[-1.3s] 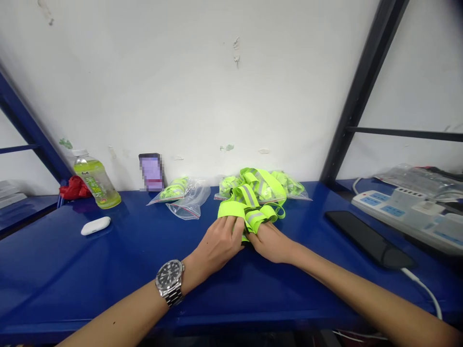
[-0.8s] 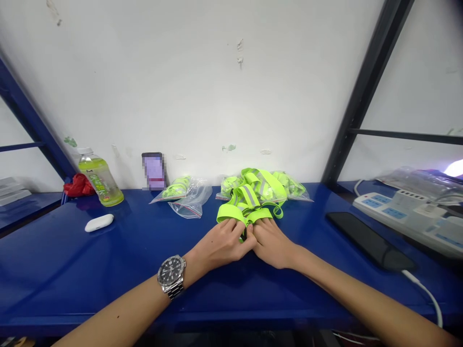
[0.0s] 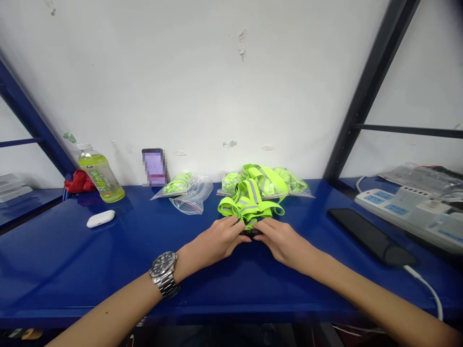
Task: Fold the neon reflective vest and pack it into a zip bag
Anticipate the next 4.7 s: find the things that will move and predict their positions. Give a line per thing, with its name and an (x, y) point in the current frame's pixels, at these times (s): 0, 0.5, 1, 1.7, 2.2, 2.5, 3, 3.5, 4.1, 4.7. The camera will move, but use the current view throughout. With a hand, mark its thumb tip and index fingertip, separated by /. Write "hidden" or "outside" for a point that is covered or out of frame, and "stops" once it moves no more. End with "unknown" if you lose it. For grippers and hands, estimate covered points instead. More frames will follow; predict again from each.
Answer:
neon yellow reflective vest: (253, 198) (255, 201) (257, 201) (261, 200) (259, 199) (260, 198) (260, 198) (256, 198) (255, 196) (250, 212)
left hand: (248, 238)/(243, 237) (247, 225)/(234, 226) (249, 223)/(243, 212) (244, 223)/(240, 227) (245, 213)/(237, 218) (247, 209)/(244, 206) (253, 226)/(250, 219) (252, 229)/(253, 218) (254, 215)/(249, 215) (252, 204)/(239, 216)
right hand: (258, 235)/(252, 235) (250, 227)/(248, 224) (245, 241)/(252, 226) (251, 224)/(261, 233) (246, 229)/(250, 208) (248, 232)/(250, 216) (254, 224)/(252, 218) (254, 228)/(252, 221) (259, 210)/(258, 218) (254, 208)/(252, 211)

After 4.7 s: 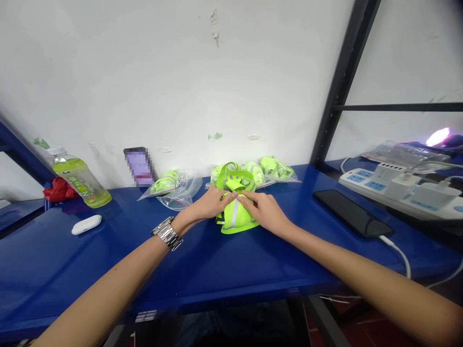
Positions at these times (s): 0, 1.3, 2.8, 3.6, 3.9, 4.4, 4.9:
neon yellow reflective vest: (237, 202) (230, 199) (225, 212) (237, 213) (231, 213) stops
left hand: (238, 195)/(226, 208) (241, 218)/(232, 205) (218, 212)/(225, 211) (229, 197)/(228, 202) (228, 196)/(229, 203) (235, 230)/(233, 200) (237, 232)/(232, 205)
right hand: (240, 198)/(239, 202) (243, 212)/(232, 206) (228, 224)/(231, 215) (232, 197)/(234, 197) (228, 237)/(228, 200) (231, 227)/(230, 201) (235, 225)/(232, 204)

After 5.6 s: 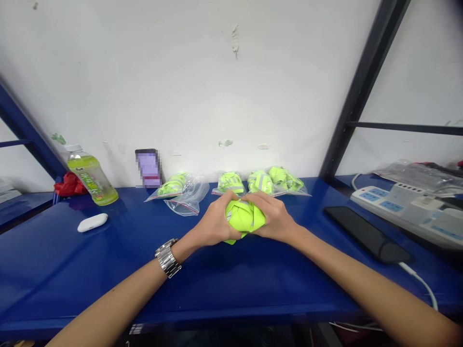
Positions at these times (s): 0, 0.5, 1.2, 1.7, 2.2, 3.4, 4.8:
neon yellow reflective vest: (244, 217) (247, 210) (252, 196) (247, 194) (247, 196) (236, 194) (242, 198)
left hand: (243, 235)/(238, 205) (240, 222)/(245, 203) (252, 210)/(242, 175) (243, 188)/(231, 178) (247, 187)/(237, 181) (235, 184)/(226, 180) (250, 190)/(243, 184)
right hand: (243, 226)/(240, 203) (248, 194)/(247, 186) (262, 179)/(259, 180) (260, 188)/(253, 187) (265, 186)/(261, 185) (234, 192)/(238, 187) (247, 183)/(245, 193)

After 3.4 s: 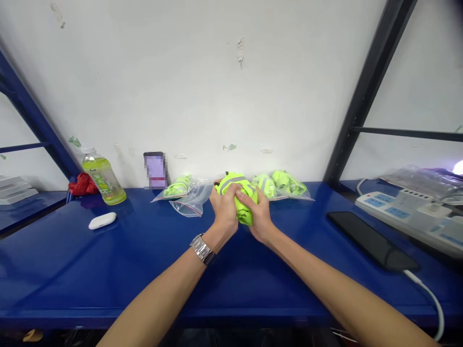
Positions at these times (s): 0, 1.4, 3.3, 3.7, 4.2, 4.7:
neon yellow reflective vest: (239, 197) (245, 201) (255, 202) (257, 199) (234, 219) (246, 216)
clear zip bag with red seal: (192, 200) (192, 200) (192, 200) (195, 199) (207, 186) (206, 188)
left hand: (239, 187)/(230, 183) (253, 193)/(246, 187) (263, 211)/(245, 174) (188, 201)/(192, 198) (204, 202)/(209, 204) (221, 200)/(221, 202)
right hand: (238, 194)/(242, 189) (250, 186)/(248, 195) (255, 188)/(247, 190) (250, 183)/(251, 187) (225, 209)/(223, 206) (234, 208)/(233, 206)

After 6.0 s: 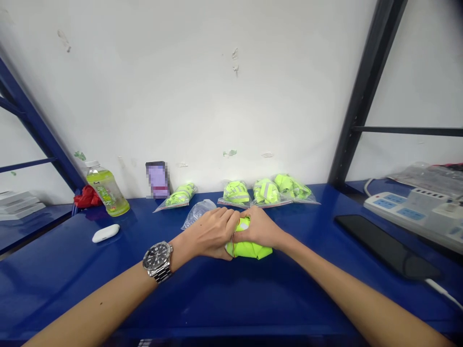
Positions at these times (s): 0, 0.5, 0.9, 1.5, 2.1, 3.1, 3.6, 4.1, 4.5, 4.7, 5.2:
neon yellow reflective vest: (246, 240) (242, 236) (239, 237) (229, 228) (216, 227) (202, 227) (225, 211) (236, 208) (232, 223) (230, 217) (226, 204)
clear zip bag with red seal: (203, 215) (200, 213) (200, 213) (212, 217) (213, 224) (199, 226) (225, 210) (235, 205) (231, 222) (225, 216) (227, 198)
left hand: (232, 248)/(237, 226) (232, 244)/(241, 220) (233, 244)/(241, 218) (238, 244)/(249, 214) (246, 243)/(256, 210) (238, 229)/(255, 201) (233, 225)/(224, 189) (243, 220)/(229, 189) (243, 227)/(235, 224) (231, 222)/(229, 207) (244, 213)/(210, 178)
right hand: (233, 240)/(236, 234) (233, 243)/(231, 231) (245, 254)/(232, 232) (240, 245)/(234, 238) (243, 233)/(238, 234) (225, 259)/(219, 239) (234, 212)/(239, 214) (233, 234)/(234, 216) (204, 247)/(245, 236) (205, 252)/(239, 237) (239, 206)/(251, 206)

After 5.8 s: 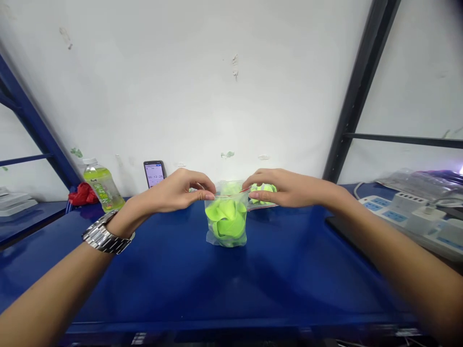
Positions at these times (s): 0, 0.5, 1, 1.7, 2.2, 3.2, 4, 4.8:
neon yellow reflective vest: (226, 219) (232, 201) (230, 209) (232, 211) (233, 210) (233, 213) (233, 217) (233, 222)
clear zip bag with red seal: (226, 218) (232, 198) (230, 207) (232, 210) (233, 210) (233, 212) (233, 216) (231, 220)
left hand: (216, 196)/(217, 197) (214, 180)/(212, 181) (216, 192)/(211, 193) (210, 188)/(213, 177) (210, 191)/(208, 174) (219, 196)/(216, 195) (230, 197)/(225, 200) (220, 199)/(228, 201)
right hand: (252, 197)/(243, 195) (252, 175)/(255, 180) (252, 200)/(254, 201) (255, 189)/(257, 192) (257, 190)/(258, 191) (251, 192)/(252, 194) (242, 197)/(242, 198) (246, 198)/(241, 200)

